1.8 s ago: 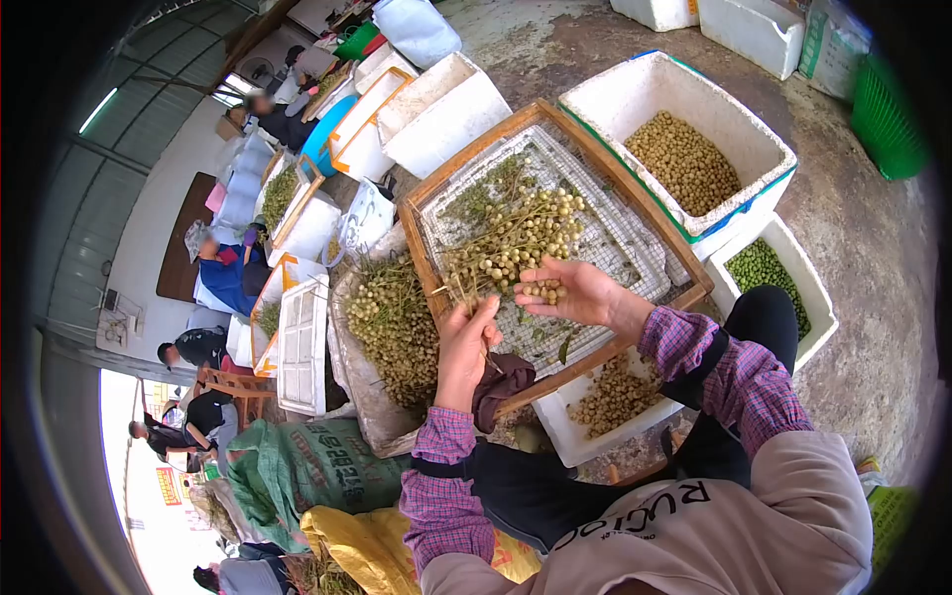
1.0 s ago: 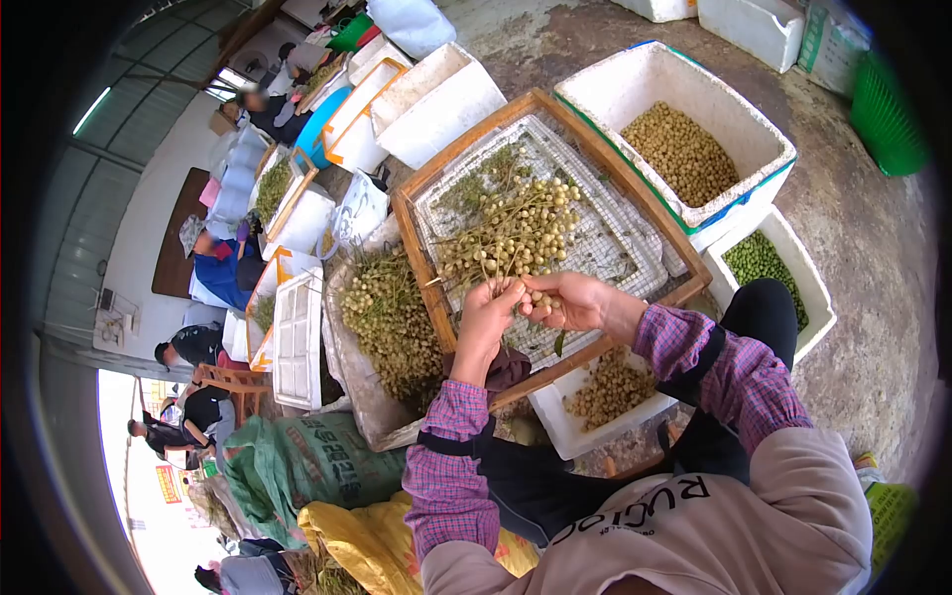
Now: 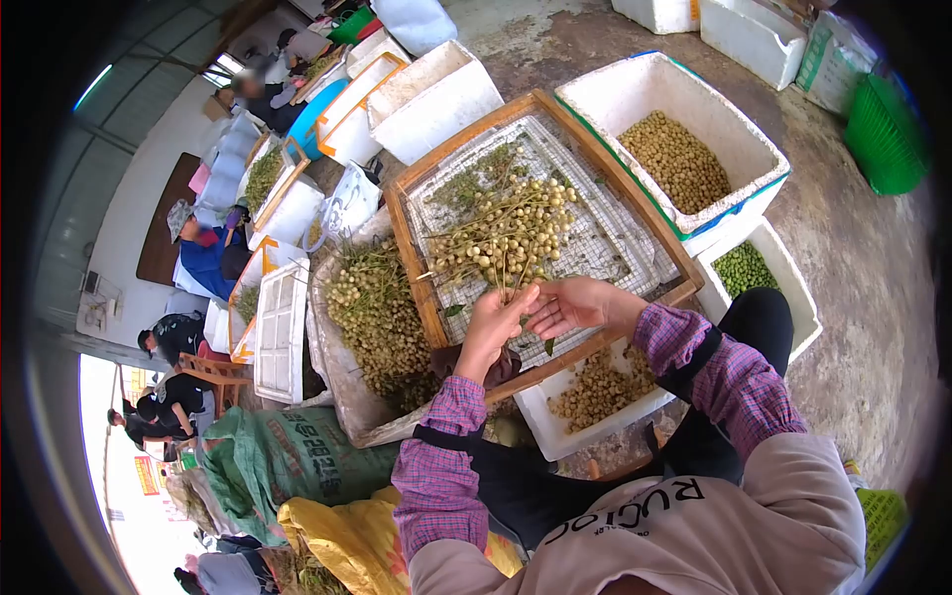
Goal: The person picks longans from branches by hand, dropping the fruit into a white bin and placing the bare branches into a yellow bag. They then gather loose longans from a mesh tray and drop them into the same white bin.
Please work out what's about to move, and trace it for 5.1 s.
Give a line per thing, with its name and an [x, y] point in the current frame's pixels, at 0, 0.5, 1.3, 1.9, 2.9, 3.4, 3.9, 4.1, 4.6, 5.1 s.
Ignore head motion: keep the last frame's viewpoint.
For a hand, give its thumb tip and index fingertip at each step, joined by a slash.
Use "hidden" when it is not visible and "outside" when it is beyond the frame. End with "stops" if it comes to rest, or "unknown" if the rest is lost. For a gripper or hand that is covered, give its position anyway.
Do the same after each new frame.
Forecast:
longan branch: hidden hidden [498, 242] [512, 262] [496, 255] [490, 249] [500, 258] [507, 254] [526, 259] [509, 269]
left hand: [530, 290]/[528, 297] [268, 556]/[264, 555] [516, 239]/[516, 231] [502, 249]/[504, 249] [473, 245]/[485, 250] [500, 252]/[506, 255] [490, 234]/[504, 246] [506, 228]/[517, 236] [529, 230]/[535, 246] [513, 250]/[519, 262]
right hand: [534, 293]/[532, 313] [582, 229]/[573, 220] [573, 318]/[559, 294] [537, 253]/[523, 233] [514, 228]/[522, 213] [483, 249]/[493, 253] [500, 221]/[498, 230] [505, 207]/[503, 221] [521, 196]/[516, 221] [507, 217]/[512, 252]

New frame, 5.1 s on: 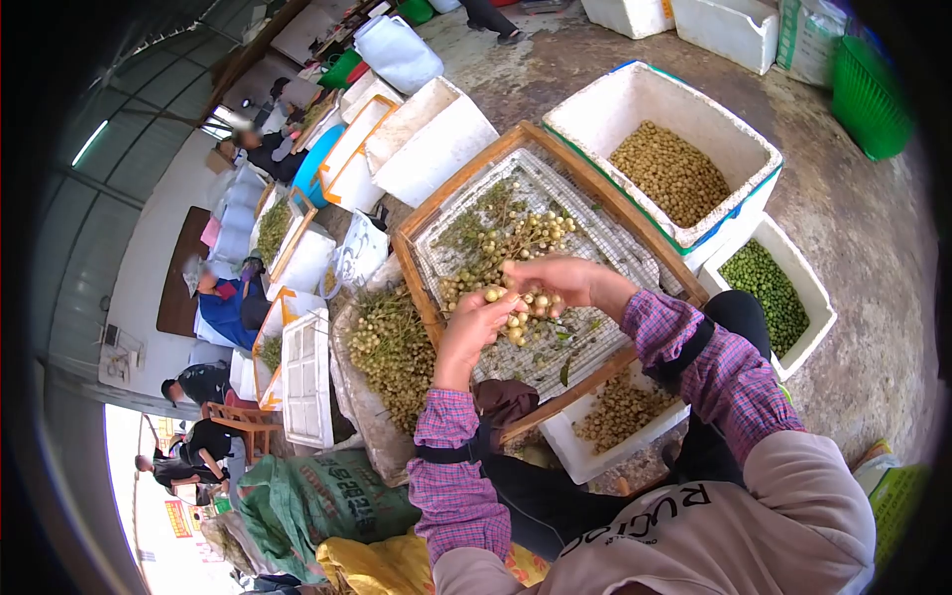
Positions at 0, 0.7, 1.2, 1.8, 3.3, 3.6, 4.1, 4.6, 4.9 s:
handful of longans: [543, 305] [551, 304] [557, 277] [548, 292] [533, 300] [537, 312] [542, 297] [546, 320] [538, 291]
left hand: [514, 294]/[521, 304] [528, 306]/[529, 308] [522, 307]/[521, 311] [531, 295]/[530, 282] [496, 303]/[504, 298] [521, 301]/[520, 294] [523, 306]/[521, 300] [524, 309]/[523, 312] [514, 310]/[524, 308]
right hand: [504, 263]/[514, 295] [520, 285]/[523, 285] [546, 257]/[542, 264] [539, 265]/[525, 279] [530, 279]/[518, 291] [526, 294]/[514, 303] [539, 271]/[526, 282] [528, 306]/[525, 314] [540, 265]/[517, 277]

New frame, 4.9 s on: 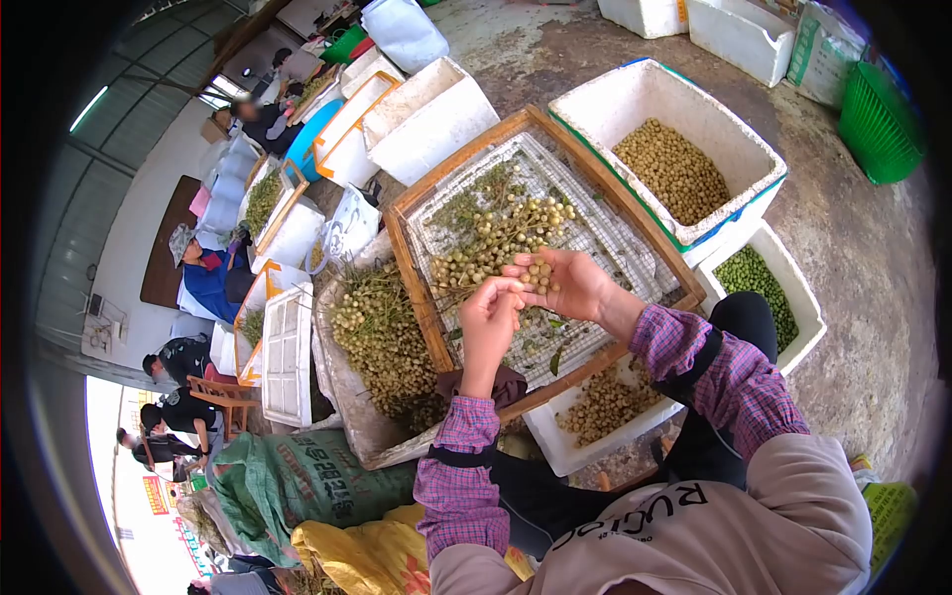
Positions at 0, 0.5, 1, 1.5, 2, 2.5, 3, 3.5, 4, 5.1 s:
handful of longans: [537, 275] [548, 292] [558, 273] [570, 304] [563, 309] [557, 313] [554, 312] [553, 315] [555, 316] hidden
left hand: [511, 293]/[522, 291] [544, 294]/[540, 294] [500, 338]/[492, 326] [525, 343]/[523, 339] [527, 334]/[524, 325] [527, 317]/[526, 310] [525, 306]/[525, 298] [532, 312]/[532, 300] [524, 314]/[521, 312] [534, 293]/[522, 291]
right hand: [541, 248]/[517, 260] [536, 267]/[527, 282] [554, 256]/[545, 260] [551, 282]/[555, 300] [537, 326]/[538, 327] [547, 301]/[548, 307] [543, 294]/[538, 306] [542, 299]/[539, 305] [543, 304]/[540, 308] [660, 135]/[626, 154]

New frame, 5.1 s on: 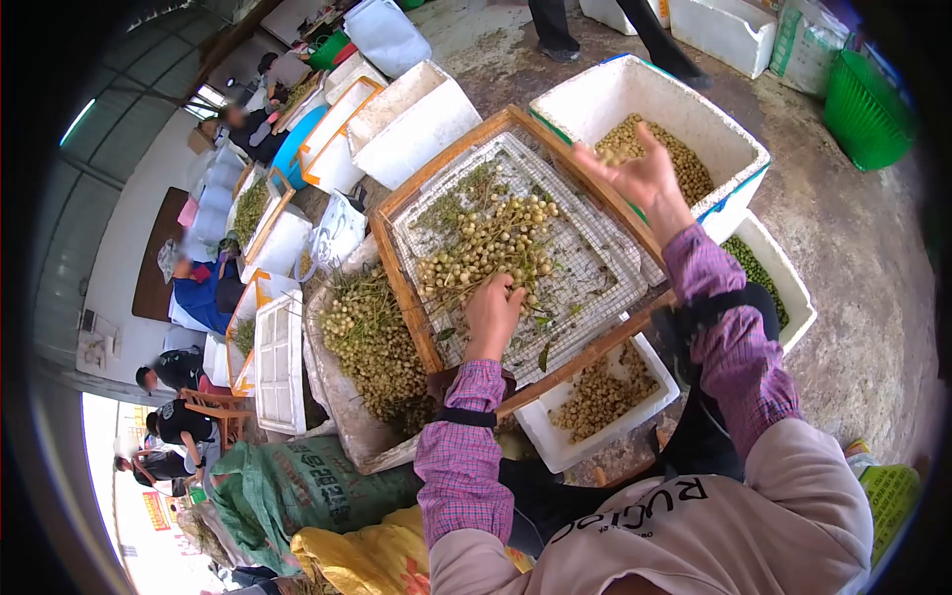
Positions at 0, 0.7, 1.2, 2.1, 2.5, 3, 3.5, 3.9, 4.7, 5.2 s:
longan branch: [513, 292] [502, 291] [508, 293] [500, 297] [506, 292] [520, 288] [504, 296] [488, 302] [479, 351] [475, 316]
handful of longans: hidden hidden hidden [535, 270] [524, 296] [530, 296] [536, 296] [522, 310] [549, 314] [527, 325]
left hand: [519, 290]/[508, 289] [496, 281]/[502, 289] [502, 273]/[512, 282] [482, 276]/[489, 283] [512, 291]/[506, 283] [532, 290]/[521, 292] [501, 288]/[503, 296] [493, 289]/[497, 298] [505, 346]/[491, 347] [489, 298]/[487, 302]
right hand: [638, 129]/[606, 149] [503, 291]/[489, 269] [520, 275]/[515, 276] [532, 263]/[522, 263] [516, 260]/[503, 287] [509, 263]/[522, 286] [511, 269]/[520, 286] [506, 292]/[504, 298] [516, 304]/[530, 316] [507, 301]/[505, 318]

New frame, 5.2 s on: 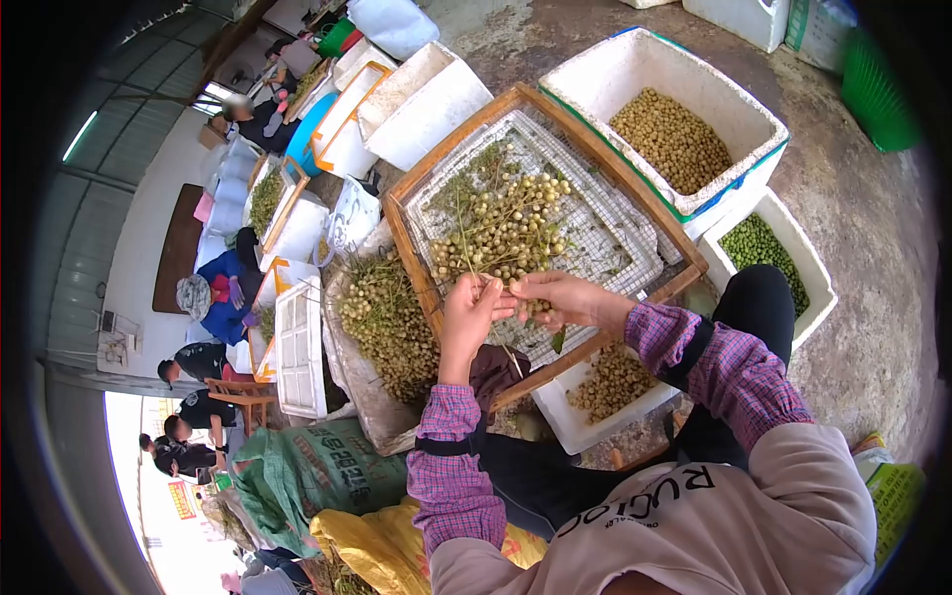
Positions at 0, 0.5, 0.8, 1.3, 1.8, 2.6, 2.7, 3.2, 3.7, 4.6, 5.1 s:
longan branch: [485, 299] [484, 296] [488, 295] [475, 295] [485, 306] [521, 289] [525, 288] [532, 280] [504, 290] [542, 278] hidden
handful of longans: [537, 308] [542, 302] [540, 304] [536, 299] [557, 273] [553, 282] [553, 284] [556, 287] [558, 276] [560, 281] hidden
left hand: [498, 281]/[496, 285] [497, 285]/[493, 287] [503, 289]/[493, 289] [487, 282]/[475, 284] [498, 296]/[479, 277] [540, 294]/[539, 279] [545, 293]/[543, 280] [542, 280]/[529, 277] [511, 279]/[509, 273] [553, 286]/[555, 274] [546, 282]/[538, 283]
right hand: [516, 284]/[516, 301] [516, 279]/[529, 302] [522, 275]/[530, 298] [521, 284]/[517, 303] [558, 232]/[528, 253] [550, 251]/[528, 263] [549, 253]/[528, 264] [538, 261]/[526, 265] [550, 246]/[533, 251] [547, 250]/[526, 259] [537, 266]/[527, 282]

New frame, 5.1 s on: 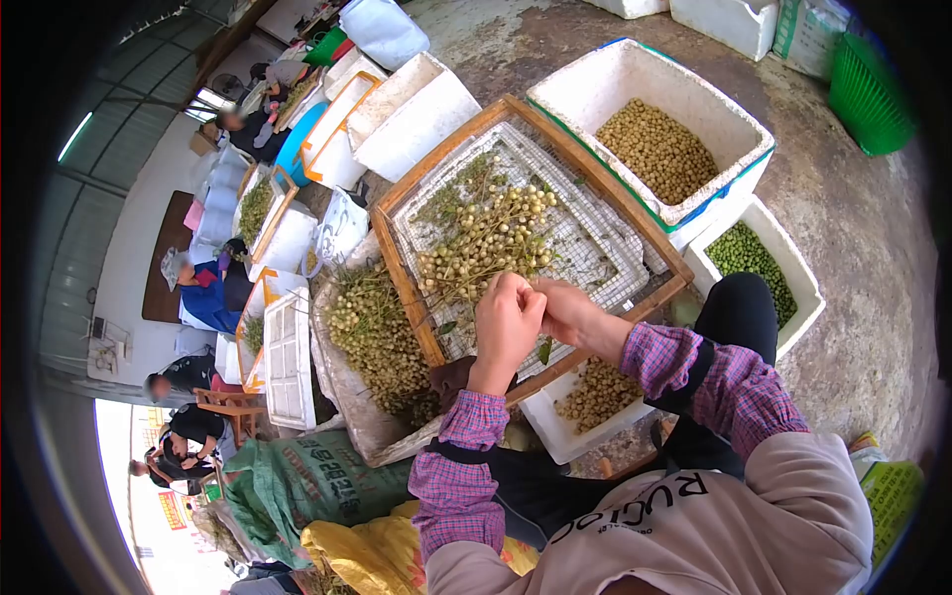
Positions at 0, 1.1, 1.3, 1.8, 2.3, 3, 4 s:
longan branch: hidden [511, 296] [497, 301] [504, 301] [501, 316] [479, 331] [225, 547]
left hand: [532, 293]/[524, 295] [520, 295]/[518, 298] [502, 289]/[501, 287] [515, 296]/[512, 295] [517, 319]/[518, 306] [484, 309]/[478, 318] [241, 561]/[240, 558]
right hand: [523, 278]/[513, 294] [533, 260]/[513, 273] [523, 271]/[508, 286] [525, 273]/[507, 284] [530, 269]/[507, 285] [533, 281]/[524, 281] [509, 234]/[501, 238]

